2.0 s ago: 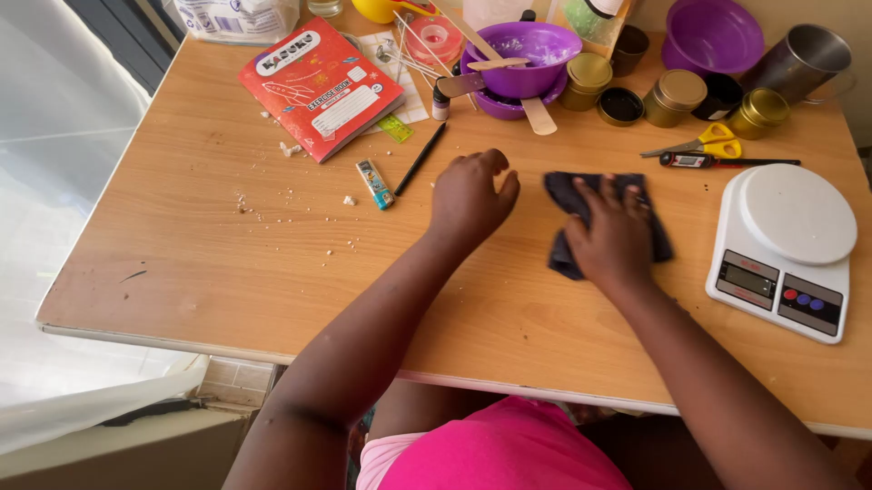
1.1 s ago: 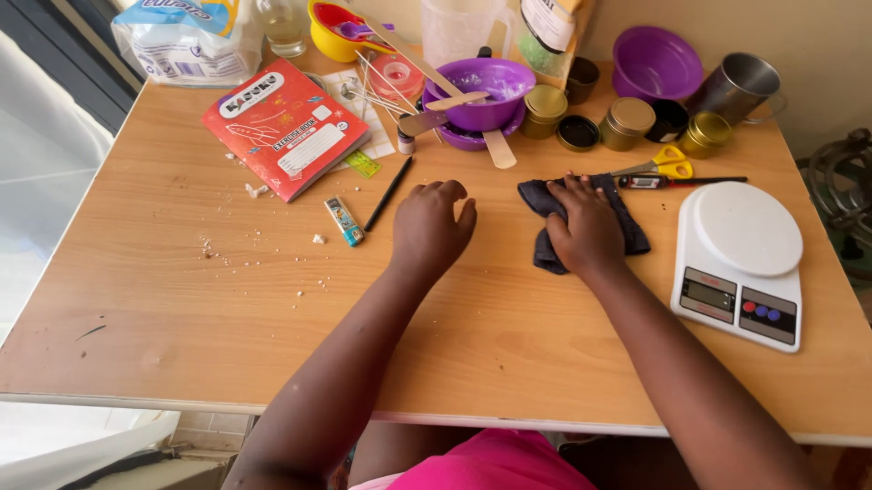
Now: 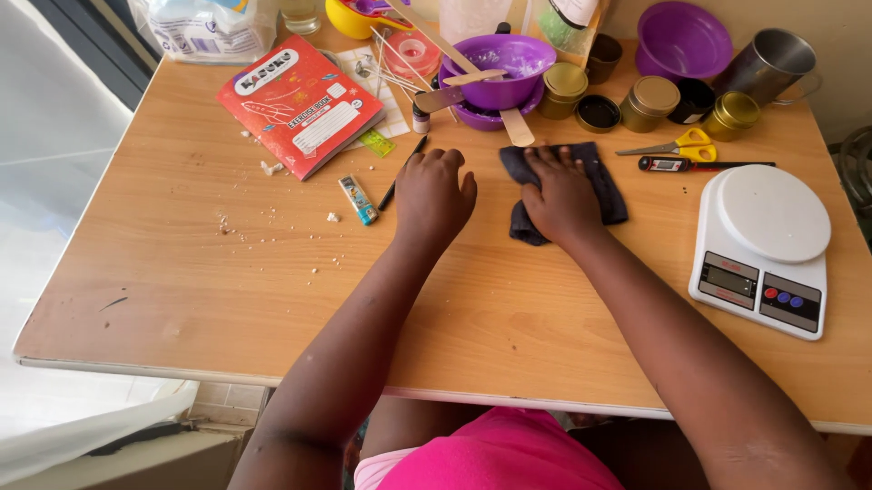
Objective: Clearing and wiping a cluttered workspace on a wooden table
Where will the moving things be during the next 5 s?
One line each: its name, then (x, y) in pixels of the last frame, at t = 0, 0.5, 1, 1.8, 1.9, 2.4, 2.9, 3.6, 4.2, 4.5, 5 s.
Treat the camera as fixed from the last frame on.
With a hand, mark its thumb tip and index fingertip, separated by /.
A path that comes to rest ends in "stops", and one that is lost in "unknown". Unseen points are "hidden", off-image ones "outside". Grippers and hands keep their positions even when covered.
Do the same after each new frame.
dark cleaning cloth: (561, 192) (570, 245) (592, 295) (629, 258) (610, 266) (475, 213) (573, 233) (562, 255) (520, 203) (476, 212) (563, 256)
thin black pencil: (402, 173) (402, 173) (402, 173) (402, 173) (406, 160) (393, 150) (450, 183) (595, 141) (590, 130) stops
turquoise lighter: (358, 199) (358, 199) (358, 199) (358, 199) (358, 199) (358, 199) (358, 199) (358, 199) (360, 188) (360, 184) (513, 201)
left hand: (467, 175)/(458, 165) (468, 177)/(455, 172) (481, 182)/(466, 184) (384, 189)/(376, 191) (380, 185)/(377, 184) (363, 166)/(361, 159) (420, 195)/(425, 196) (567, 155)/(572, 147) (399, 203)/(370, 186) (364, 200)/(345, 195) (519, 203)/(512, 207)
right hand: (530, 185)/(527, 152) (576, 226)/(562, 213) (572, 286)/(569, 254) (653, 238)/(636, 228) (632, 247)/(615, 221) (461, 187)/(453, 171) (645, 186)/(601, 167) (514, 277)/(545, 219) (493, 192)/(499, 169) (465, 200)/(467, 187) (529, 260)/(540, 230)

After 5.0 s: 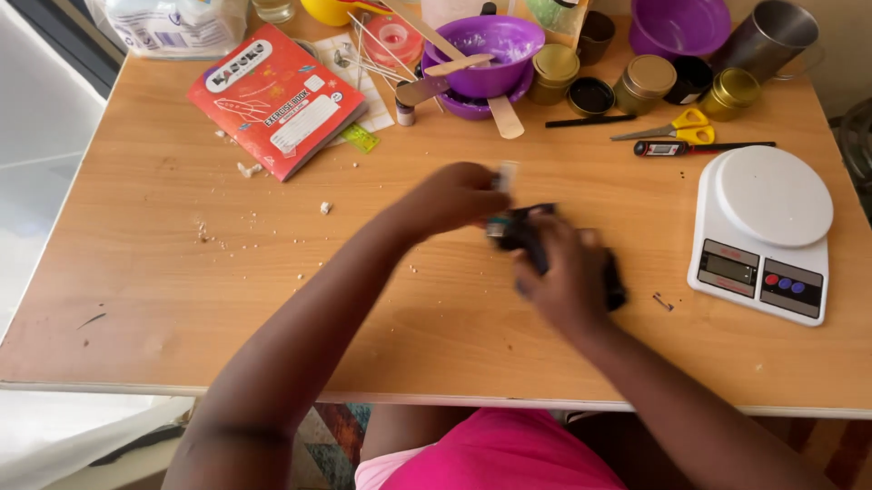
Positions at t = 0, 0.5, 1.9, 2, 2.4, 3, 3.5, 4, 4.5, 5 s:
dark cleaning cloth: (556, 253) (568, 282) (497, 229) (553, 236) (429, 244) (500, 296) (427, 236) (516, 207) (412, 209) (467, 203)
turquoise lighter: (501, 199) hidden (619, 125) stops
red exercise book: (277, 101) (277, 101) (277, 101) (277, 101) (277, 101) (277, 101) (277, 101) (280, 99) (291, 84) (298, 87)
left hand: (508, 201)/(502, 204) (631, 104)/(634, 81) (300, 161)/(291, 153) (305, 161)/(294, 150) (305, 160)/(301, 152) (297, 153)/(269, 125) (300, 157)/(269, 128) (304, 145)/(235, 147) (285, 145)/(234, 129) (277, 129)/(274, 118)
right hand: (520, 259)/(531, 226) (489, 292)/(506, 251) (499, 201)/(499, 196) (546, 208)/(552, 199) (406, 240)/(405, 219) (498, 276)/(506, 265) (427, 201)/(429, 200) (505, 195)/(522, 190) (401, 196)/(394, 172) (449, 199)/(451, 174)

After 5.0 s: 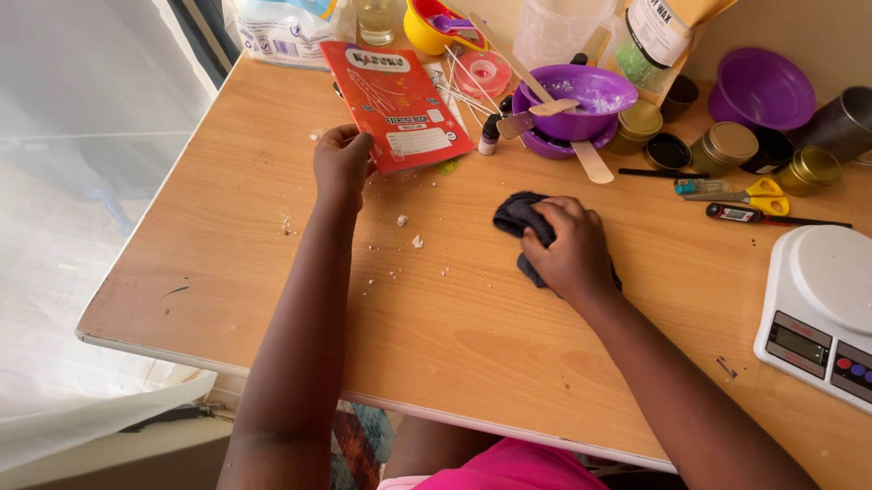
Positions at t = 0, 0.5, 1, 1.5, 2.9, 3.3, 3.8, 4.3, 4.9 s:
dark cleaning cloth: (542, 238) (547, 238) (547, 238) (547, 238) (615, 242) (570, 374) (521, 298) (673, 275) (708, 411)
red exercise book: (396, 108) (393, 96) (395, 93) (377, 69) (572, 305) (575, 269) (567, 277) (580, 309) (692, 314)
left hand: (374, 143)/(371, 132) (382, 154)/(365, 138) (378, 159)/(360, 139) (358, 141)/(344, 126) (557, 283)/(563, 288) (535, 217)/(568, 240) (511, 219)/(561, 256) (556, 248)/(563, 245) (628, 243)/(600, 248)
right hand: (528, 231)/(533, 209) (409, 183)/(410, 158) (405, 182)/(407, 176) (419, 196)/(447, 170) (624, 277)/(630, 226) (591, 397)/(563, 384) (519, 340)/(519, 294) (664, 255)/(665, 235) (786, 449)/(772, 419)

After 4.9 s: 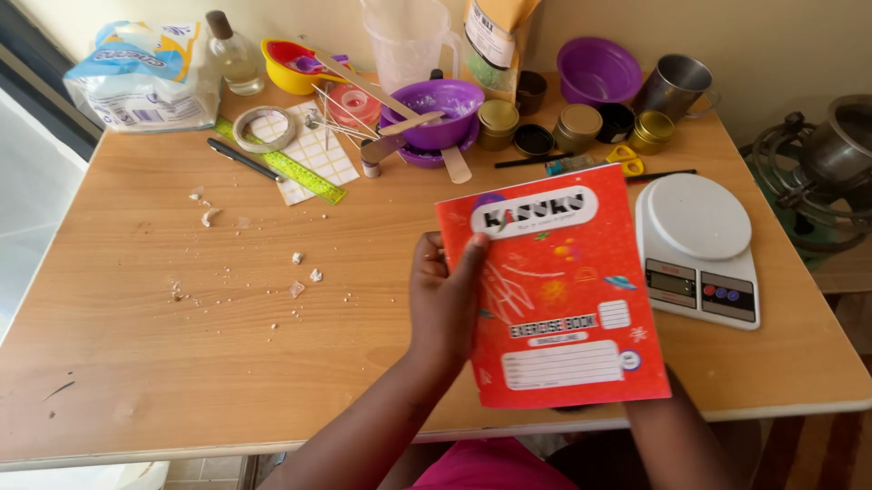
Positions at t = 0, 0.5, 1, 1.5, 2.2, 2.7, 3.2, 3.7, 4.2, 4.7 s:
dark cleaning cloth: (639, 367) (682, 430) (473, 242) (412, 200) (442, 234) (460, 260) (435, 247) (448, 247) (463, 258) (441, 247)
red exercise book: (553, 286) (592, 246) (582, 256) stops
small white-labelled bottle with black cap: (371, 161) (371, 161) (371, 161) (376, 170) (384, 182) (463, 181) (475, 172) (475, 172) (475, 167) (497, 164)
left hand: (487, 236)/(469, 245) (574, 214)/(531, 208) (375, 185)/(360, 172) (367, 146)/(363, 141) (391, 179)/(378, 176) (471, 165)/(452, 161) (436, 164)/(425, 158) (428, 155)/(423, 130) (463, 175)/(441, 158) (500, 172)/(479, 157)
right hand: (713, 383)/(698, 359) (724, 406)/(703, 381) (477, 261)/(473, 234) (396, 218)/(397, 183) (415, 255)/(424, 218) (403, 276)/(415, 248) (404, 278)/(411, 233) (402, 279)/(411, 232) (411, 279)/(428, 250) (433, 268)/(446, 272)

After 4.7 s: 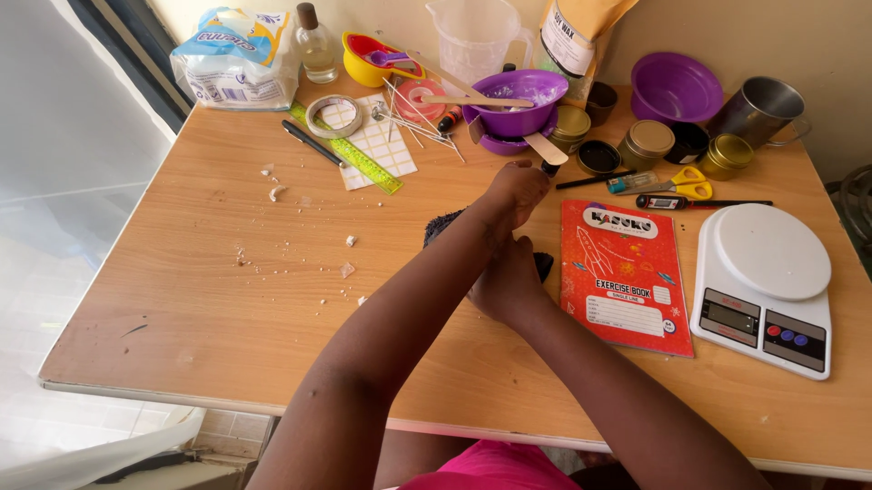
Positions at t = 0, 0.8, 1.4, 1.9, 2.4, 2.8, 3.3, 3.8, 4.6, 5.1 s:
dark cleaning cloth: (480, 248) (510, 217) (444, 269) (444, 269) (444, 269) (444, 269) (440, 268) (452, 226) (446, 192) (496, 236)
black pen with silver clip: (315, 144) (315, 144) (315, 144) (315, 144) (311, 143) (308, 141) (325, 146) (360, 126) (341, 124) (355, 127)
white sticker sheet: (371, 143) (371, 143) (371, 143) (359, 129) (359, 122) (365, 119) stops
left hand: (548, 180)/(528, 163) (345, 188)/(345, 165) (361, 192)/(354, 177) (351, 196)/(343, 174) (353, 183)/(344, 170) (352, 186)/(344, 153) (319, 153)/(322, 140) (359, 125)/(370, 113) (384, 150)/(390, 146) (337, 148)/(347, 146)
right hand: (470, 267)/(483, 272) (488, 224)/(509, 198) (417, 231)/(414, 231) (386, 177)/(382, 165) (387, 165)/(383, 148) (386, 226)/(390, 201) (424, 318)/(402, 247) (440, 232)/(433, 208) (418, 192)/(421, 161) (479, 223)/(472, 190)

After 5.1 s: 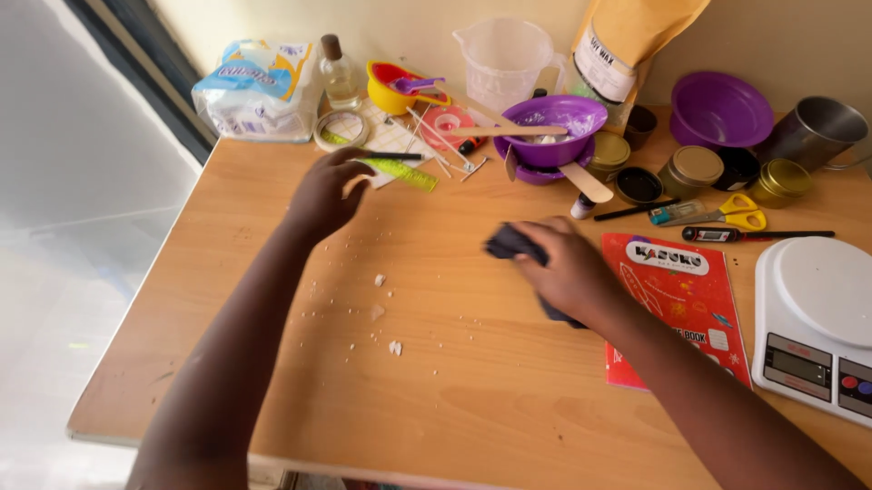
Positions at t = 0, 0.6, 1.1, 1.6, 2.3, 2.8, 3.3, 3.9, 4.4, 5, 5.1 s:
dark cleaning cloth: (534, 267) (426, 285) (452, 434) (381, 399) (319, 420) (354, 329) (440, 361) (378, 198) (468, 242) (369, 210) (380, 201)
left hand: (367, 180)/(376, 177) (209, 215)/(213, 210) (204, 214)/(213, 207) (195, 221)/(204, 214) (202, 219)/(207, 216) (202, 223)/(204, 217) (206, 216)/(210, 211) (206, 216)/(209, 210) (210, 216)/(212, 209) (177, 220)/(179, 214) (172, 223)/(172, 217)
right hand: (519, 258)/(510, 222) (417, 263)/(412, 234) (441, 488)/(414, 478) (373, 444)/(335, 440) (293, 469)/(264, 453) (355, 365)/(317, 348) (438, 390)/(405, 394) (369, 159)/(364, 150) (444, 247)/(444, 214) (356, 205)/(356, 192) (369, 194)/(366, 180)

